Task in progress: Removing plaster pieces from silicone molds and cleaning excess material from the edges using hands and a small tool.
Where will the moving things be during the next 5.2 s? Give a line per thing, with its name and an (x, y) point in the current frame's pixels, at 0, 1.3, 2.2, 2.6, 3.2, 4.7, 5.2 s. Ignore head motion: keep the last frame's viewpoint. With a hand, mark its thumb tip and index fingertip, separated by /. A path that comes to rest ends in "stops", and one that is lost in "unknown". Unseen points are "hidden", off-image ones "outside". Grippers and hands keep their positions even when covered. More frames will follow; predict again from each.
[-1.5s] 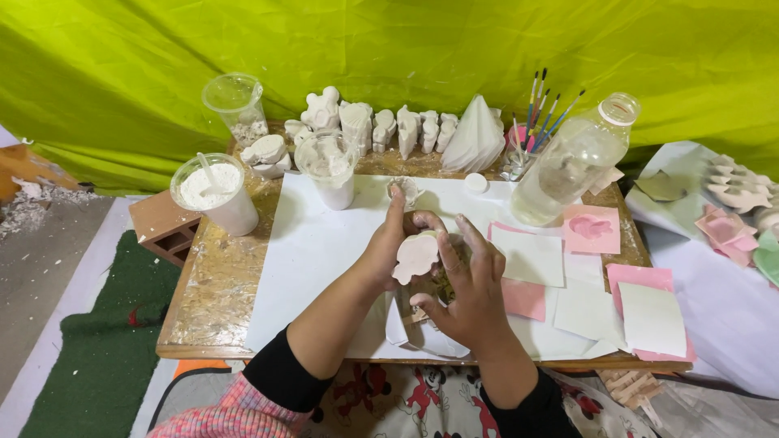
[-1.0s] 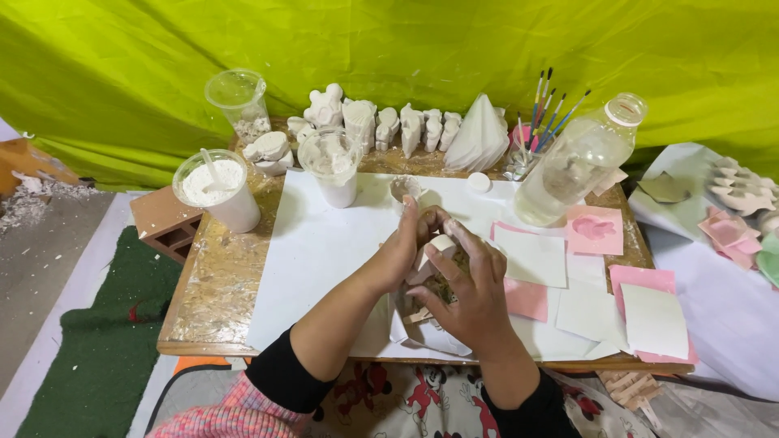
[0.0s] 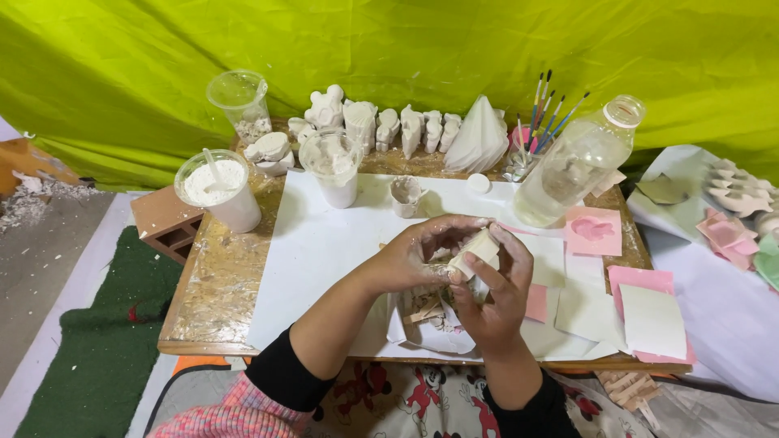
white plaster fish: (475, 254) (465, 241) (459, 233) (450, 235) (449, 242) (462, 260) (452, 250)
left hand: (466, 285)/(482, 221) (464, 267)/(462, 205) (445, 225)/(462, 216) (436, 211)/(460, 221) (449, 206)/(472, 243) (472, 250)/(465, 254) (445, 227)/(459, 241)
right hand: (454, 282)/(466, 258) (479, 279)/(477, 259) (440, 277)/(446, 247) (460, 274)/(459, 250) (444, 271)/(449, 232) (440, 273)/(483, 262) (475, 263)/(501, 251)

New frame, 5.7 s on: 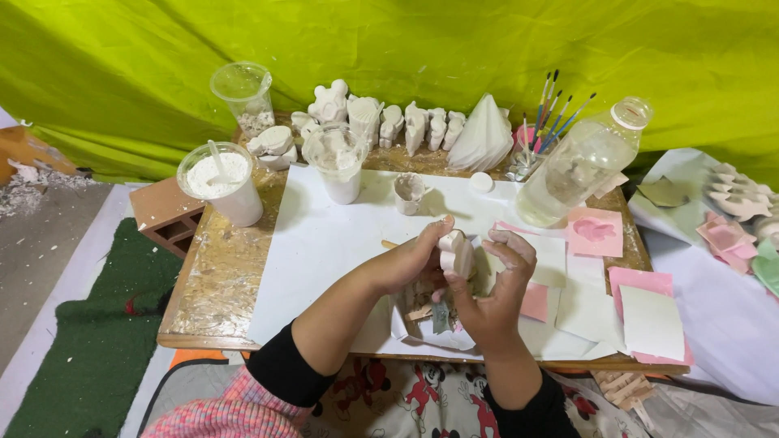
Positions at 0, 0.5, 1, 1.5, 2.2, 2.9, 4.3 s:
white plaster fish: (455, 255) (449, 255) (448, 257) (449, 254) (468, 244) (470, 232) (464, 198)
left hand: (449, 227)/(470, 263) (442, 218)/(472, 260) (445, 220)/(471, 268) (437, 217)/(470, 261) (456, 243)/(462, 208) (468, 258)/(469, 215) (445, 214)/(444, 192)
right hand: (448, 269)/(488, 246) (439, 283)/(485, 249) (447, 289)/(486, 248) (444, 294)/(487, 242) (465, 262)/(491, 226) (472, 264)/(493, 226) (501, 180)/(488, 180)

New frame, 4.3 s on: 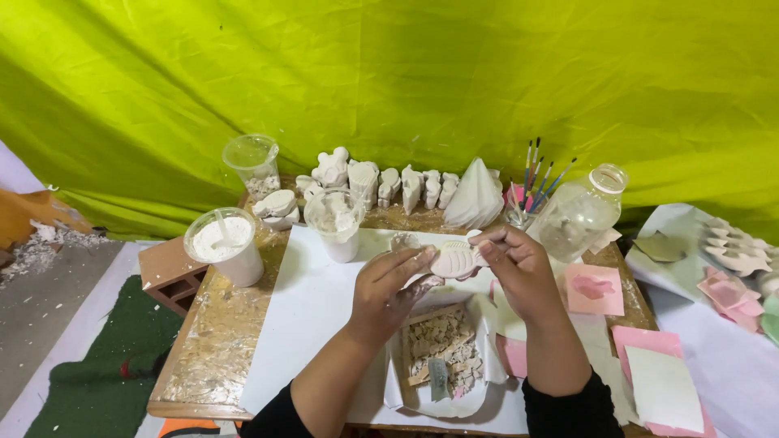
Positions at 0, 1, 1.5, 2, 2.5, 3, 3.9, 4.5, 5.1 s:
white plaster fish: (454, 259) (449, 249) (446, 249) (443, 249) (447, 260) (445, 267) (442, 227) (461, 224) (448, 185)
left hand: (435, 275)/(432, 254) (427, 240)/(434, 240) (426, 243)/(430, 240) (423, 243)/(428, 239) (420, 251)/(428, 240) (415, 251)/(429, 243) (419, 234)/(425, 226) (415, 228)/(426, 218) (396, 225)/(405, 214)
right hand: (490, 240)/(478, 240) (458, 286)/(471, 229) (467, 271)/(466, 220) (463, 278)/(465, 226) (467, 275)/(464, 245) (479, 265)/(460, 244) (488, 235)/(478, 218) (473, 242)/(490, 216) (455, 203)/(471, 177)

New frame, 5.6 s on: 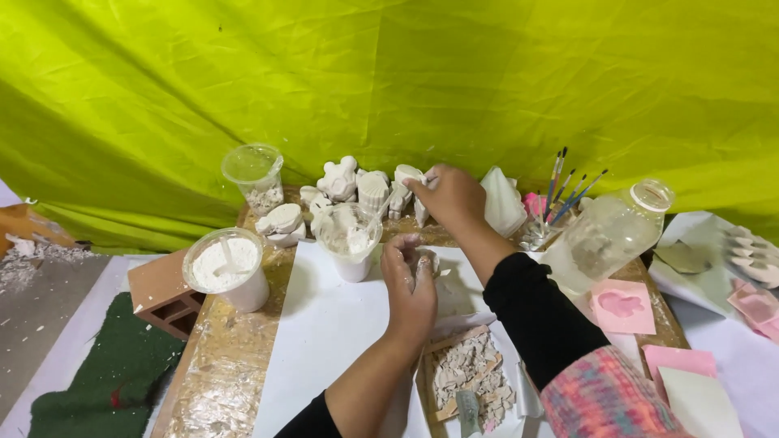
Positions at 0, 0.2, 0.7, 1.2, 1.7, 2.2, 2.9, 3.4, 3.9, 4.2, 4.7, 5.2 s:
white plaster fish: (411, 178) (406, 175) (397, 183) (401, 190) stops
left hand: (422, 261)/(415, 240) (423, 259)/(414, 240) (424, 256)/(414, 240) (423, 254)/(413, 241) (440, 261)/(432, 244) (478, 284)/(442, 236) (465, 304)/(430, 223) (462, 286)/(417, 223) (458, 293)/(426, 227) (461, 280)/(463, 275) (463, 284)/(469, 274) (473, 287)/(479, 277)
right hand: (407, 184)/(426, 183) (399, 183)/(421, 182) (396, 201)/(415, 194) (401, 195)/(417, 190) (486, 273)/(486, 280) (520, 279)/(519, 287) (511, 286)/(509, 282) (578, 279)/(575, 274) (765, 359)/outside outside outside (757, 338)/(771, 325)

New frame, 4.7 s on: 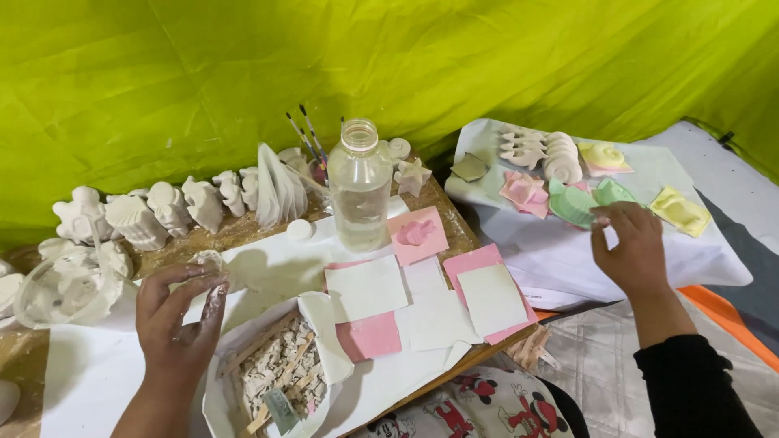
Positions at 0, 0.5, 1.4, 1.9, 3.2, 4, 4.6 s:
light pink silicone star mold: (525, 192) (525, 192) (533, 196) (530, 199) (359, 290) (341, 294) (336, 306)
darker pink silicone mold: hidden hidden hidden hidden (343, 321) (323, 324) (311, 330)
left hand: (221, 287)/(214, 278) (236, 286)/(229, 275) (248, 289)/(246, 279) (249, 292)/(250, 282) (288, 318)/(309, 304) (276, 307)/(276, 311) (273, 306)/(271, 312)
right hand: (600, 225)/(593, 216) (533, 222)/(540, 208) (542, 213)/(545, 214) (551, 223)/(531, 193) (351, 326)/(367, 297) (370, 324)/(381, 301) (372, 335)/(371, 333)

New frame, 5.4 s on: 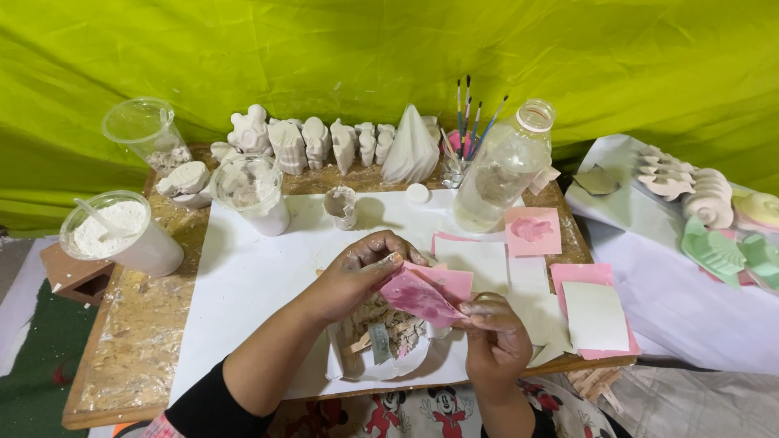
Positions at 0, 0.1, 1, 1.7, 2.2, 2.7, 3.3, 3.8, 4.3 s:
light pink silicone star mold: (446, 282) (446, 282) (437, 272) (414, 262) (417, 259) (404, 252) (405, 243) (394, 247) (394, 253)
darker pink silicone mold: (420, 298) (423, 298) (438, 303) (435, 288) (443, 286) (454, 285) (440, 311) (481, 287) (476, 277)
left hand: (402, 260)/(401, 263) (402, 261)/(403, 266) (419, 300)/(419, 290) (395, 257)/(396, 258) (393, 265)/(398, 260) (383, 251)/(383, 251) (394, 259)/(390, 252) (357, 233)/(359, 233) (352, 228)/(353, 232)
right hand: (469, 315)/(474, 319) (467, 317)/(474, 318) (429, 310)/(444, 293) (441, 304)/(447, 316) (453, 301)/(460, 313) (474, 306)/(479, 315) (462, 342)/(470, 327) (508, 315)/(521, 297) (505, 287)/(512, 281)

